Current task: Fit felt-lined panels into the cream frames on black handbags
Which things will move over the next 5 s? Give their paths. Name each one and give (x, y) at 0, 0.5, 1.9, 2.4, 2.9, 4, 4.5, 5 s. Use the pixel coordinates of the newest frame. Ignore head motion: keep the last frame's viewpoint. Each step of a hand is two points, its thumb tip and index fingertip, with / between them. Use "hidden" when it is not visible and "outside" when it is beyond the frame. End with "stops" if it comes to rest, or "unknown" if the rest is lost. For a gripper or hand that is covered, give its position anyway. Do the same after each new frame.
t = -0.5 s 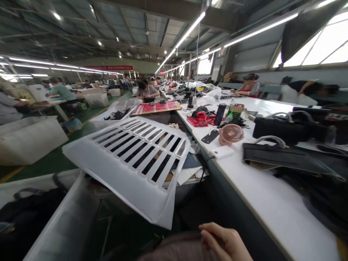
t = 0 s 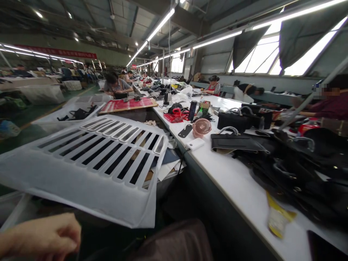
cream-edged dark felt panel: (160, 144) (160, 144) (160, 144) (153, 153) (152, 158) (155, 161) stops

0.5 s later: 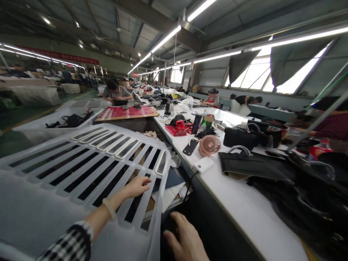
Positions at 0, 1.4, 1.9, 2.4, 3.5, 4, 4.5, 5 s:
cream-edged dark felt panel: (162, 162) (162, 162) (156, 176) (154, 181) (157, 184) (156, 185) stops
left hand: (151, 188)/(152, 184) (174, 154)/(172, 155) unknown

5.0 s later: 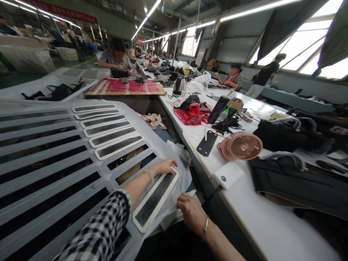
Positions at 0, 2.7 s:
cream-edged dark felt panel: (156, 199) (155, 191)
left hand: (179, 169)/(178, 167) (154, 202)/(164, 170)
right hand: (180, 204)/(178, 213) (138, 251)/(133, 249)

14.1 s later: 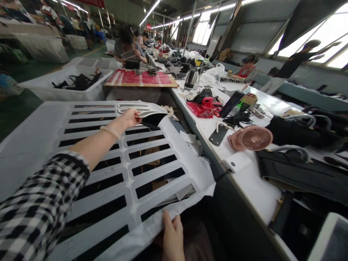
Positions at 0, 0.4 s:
cream-edged dark felt panel: (151, 118) (177, 114)
left hand: (139, 104)/(142, 106) (152, 127)/(157, 117)
right hand: (164, 210)/(165, 214) (179, 222)/(175, 231)

